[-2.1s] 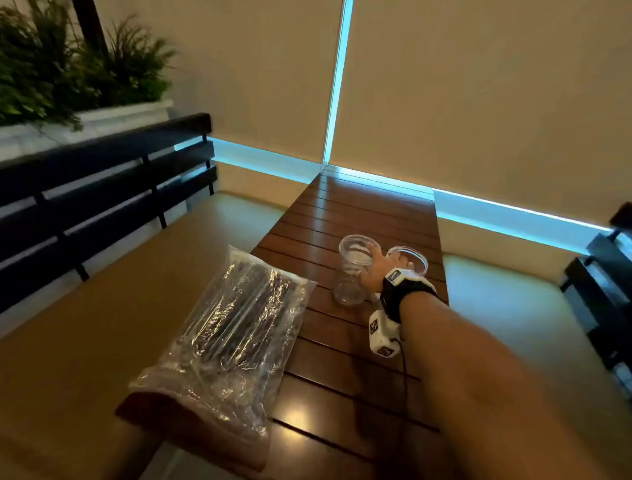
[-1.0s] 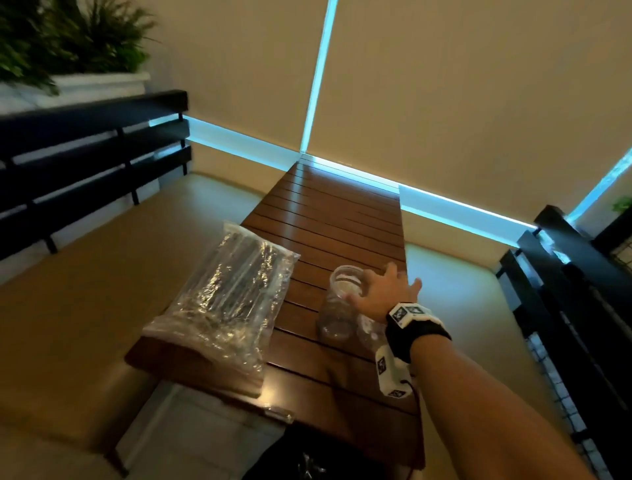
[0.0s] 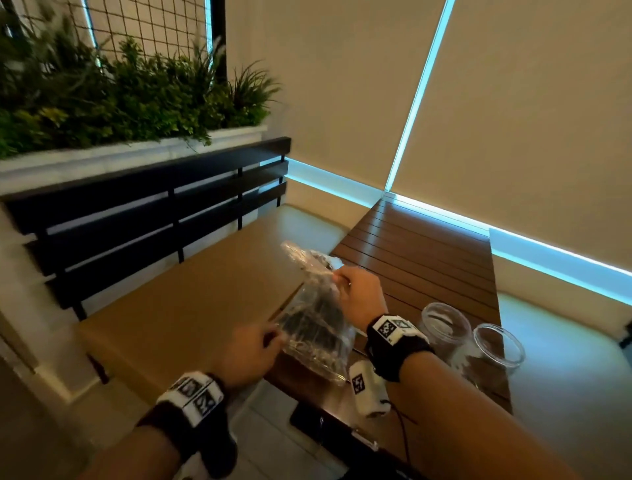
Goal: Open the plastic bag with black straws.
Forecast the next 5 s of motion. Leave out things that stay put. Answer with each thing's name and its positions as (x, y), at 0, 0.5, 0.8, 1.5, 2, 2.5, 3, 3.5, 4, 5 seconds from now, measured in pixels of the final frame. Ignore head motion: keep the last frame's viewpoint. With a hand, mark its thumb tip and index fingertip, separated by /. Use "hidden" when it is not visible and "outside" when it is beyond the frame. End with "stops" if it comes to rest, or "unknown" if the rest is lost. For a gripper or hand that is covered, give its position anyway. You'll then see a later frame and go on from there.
clear zip bag of black straws: (316, 302) (355, 305) (357, 314) (363, 304) (388, 301) (380, 243) (350, 298) (349, 301) (341, 299) (337, 302)
left hand: (289, 332)/(286, 348) (354, 276)/(352, 278) (363, 261)/(356, 272) (362, 273)/(361, 281) (370, 256)/(370, 264) (401, 170)/(401, 182) (376, 260)/(370, 266) (370, 264)/(366, 270) (351, 276)/(358, 264) (325, 316)/(342, 291)
right hand: (336, 275)/(329, 282) (352, 281)/(359, 281) (356, 292)/(355, 295) (377, 277)/(377, 283) (415, 291)/(408, 281) (401, 252)/(386, 241) (378, 300)/(373, 295) (367, 293)/(355, 294) (340, 301)/(348, 294) (352, 307)/(352, 311)

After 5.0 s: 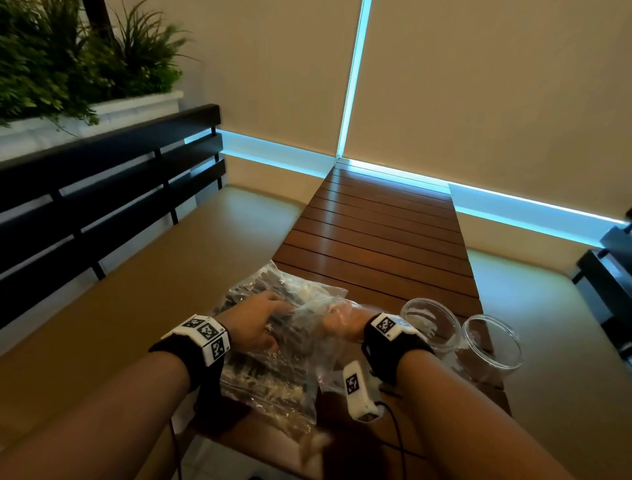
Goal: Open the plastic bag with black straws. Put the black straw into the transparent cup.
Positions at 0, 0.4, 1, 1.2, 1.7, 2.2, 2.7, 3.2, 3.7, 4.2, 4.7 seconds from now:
clear zip bag of black straws: (291, 322) (292, 318) (293, 316) (300, 308) (325, 302) (336, 294) (320, 300) (315, 306) (310, 307) (345, 291) (305, 297)
bundle of wrapped black straws: hidden hidden hidden hidden hidden hidden (356, 312) (346, 310) (358, 303) (442, 261) (395, 224)
left hand: (278, 344)/(296, 303) (283, 341)/(299, 308) (281, 343)/(301, 299) (287, 318)/(301, 286) (322, 335)/(331, 279) (336, 329)/(331, 253) (322, 290)/(331, 292) (320, 286)/(333, 284) (312, 278)/(327, 278) (335, 270)/(339, 277) (444, 228)/(424, 235)
right hand: (311, 326)/(313, 329) (314, 339)/(318, 331) (312, 330)/(310, 331) (313, 321)/(307, 320) (342, 314)/(338, 313) (357, 310)/(360, 316) (355, 312)/(359, 319) (350, 342)/(355, 322) (374, 326)/(379, 320) (473, 314)/(479, 319) (401, 288)/(402, 275)

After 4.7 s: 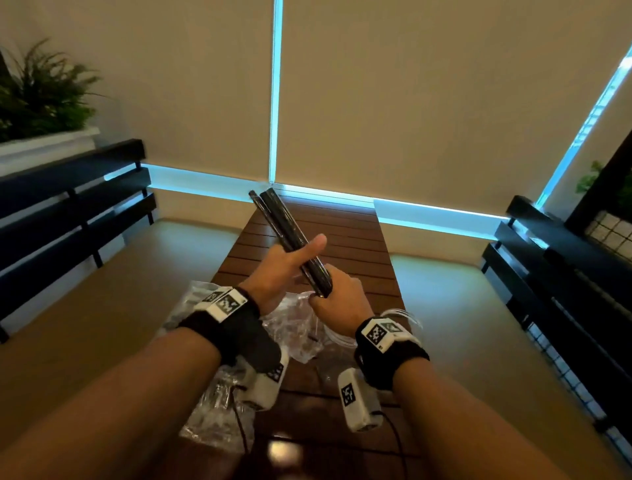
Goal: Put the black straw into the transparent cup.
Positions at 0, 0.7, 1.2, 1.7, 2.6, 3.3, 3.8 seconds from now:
clear zip bag of black straws: (276, 325) (276, 325) (276, 325) (276, 325) (258, 321) (216, 325) (206, 326)
bundle of wrapped black straws: (293, 242) (335, 220) (369, 262) (357, 303) (345, 309) stops
left hand: (328, 241)/(322, 249) (367, 233)/(348, 233) (382, 275)/(387, 249) (353, 324)/(355, 292) (268, 293)/(276, 292) (212, 299)/(228, 294) (200, 306)/(220, 297)
right hand: (312, 297)/(312, 285) (315, 303)/(320, 295) (347, 248)/(367, 229) (346, 291)/(355, 288) (298, 318)/(298, 317) (224, 284)/(240, 302) (227, 304)/(227, 303)

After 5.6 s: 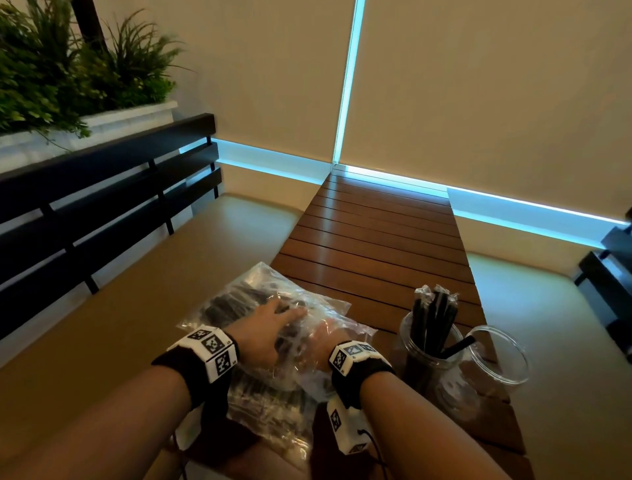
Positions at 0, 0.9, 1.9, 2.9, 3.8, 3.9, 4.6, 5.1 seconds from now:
clear zip bag of black straws: (281, 322) (323, 310) (316, 285) (300, 291) (293, 300) (292, 297) (282, 329) (326, 289)
bundle of wrapped black straws: hidden hidden (326, 256) (313, 252) (317, 240) (315, 243) (348, 248) (485, 149)
left hand: (272, 356)/(307, 308) (323, 343)/(337, 285) (298, 308)/(323, 283) (317, 229)/(314, 220) (296, 237)/(315, 187) (298, 232)/(338, 175) (301, 269)/(305, 271) (335, 237)/(331, 239)
right hand: (310, 352)/(308, 325) (343, 322)/(341, 306) (298, 259)/(302, 248) (287, 249)/(291, 255) (298, 229)/(303, 242) (289, 240)/(295, 248) (333, 236)/(336, 238) (499, 96)/(506, 97)

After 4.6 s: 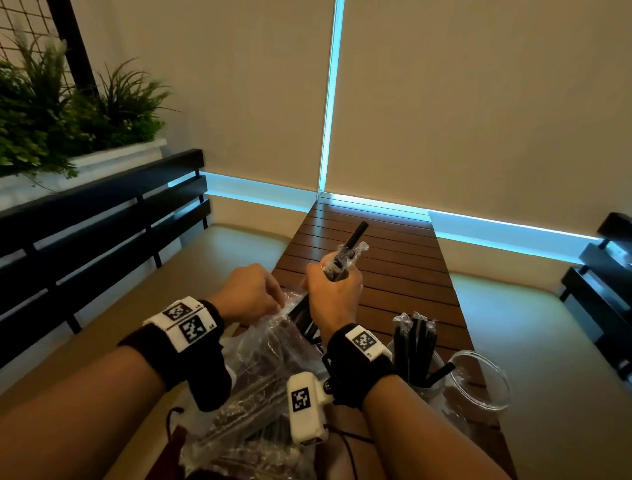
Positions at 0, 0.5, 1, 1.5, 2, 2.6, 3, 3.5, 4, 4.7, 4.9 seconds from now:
clear zip bag of black straws: (262, 366) (305, 323) (307, 343) stops
bundle of wrapped black straws: (324, 282) (438, 189) (424, 218) (372, 222) (340, 282) (462, 307) (458, 316) (431, 335) (437, 350) (423, 342) (423, 341)
left hand: (281, 304)/(285, 305) (314, 270)/(311, 271) (322, 220)/(352, 247) (331, 248)/(352, 259) (393, 244)/(363, 183) (381, 274)/(376, 280) (395, 364)/(384, 351) (443, 326)/(455, 312) (435, 353)/(440, 313) (393, 273)/(388, 247) (411, 318)/(424, 307)
right hand: (309, 270)/(312, 273) (445, 144)/(450, 146) (440, 174)/(450, 171) (339, 196)/(358, 206) (311, 288)/(319, 288) (429, 281)/(437, 293) (431, 299)/(438, 310) (400, 347)/(408, 336) (416, 371)/(437, 322) (400, 344)/(428, 296) (403, 344)/(423, 307)

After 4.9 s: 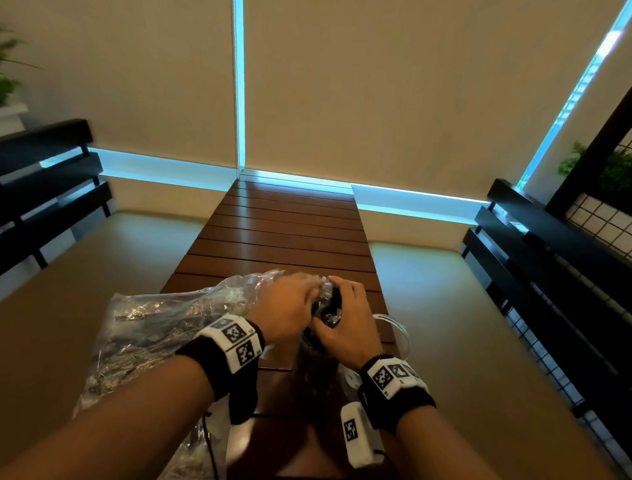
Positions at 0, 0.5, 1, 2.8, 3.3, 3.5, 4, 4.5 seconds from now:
clear zip bag of black straws: (168, 332) (168, 332) (168, 332) (165, 345) (169, 343) (171, 342) (155, 335) (200, 295)
bundle of wrapped black straws: hidden hidden hidden hidden hidden hidden (152, 331) (280, 232)
left hand: (314, 290)/(328, 277) (302, 310)/(312, 292) (270, 275)/(270, 248) (151, 360)/(157, 346) (141, 356)/(163, 324) (146, 369)/(165, 329) (131, 336)/(149, 321) (185, 315)/(174, 316)
right hand: (308, 318)/(327, 277) (304, 319)/(323, 274) (316, 268)/(321, 262) (177, 380)/(182, 370) unknown

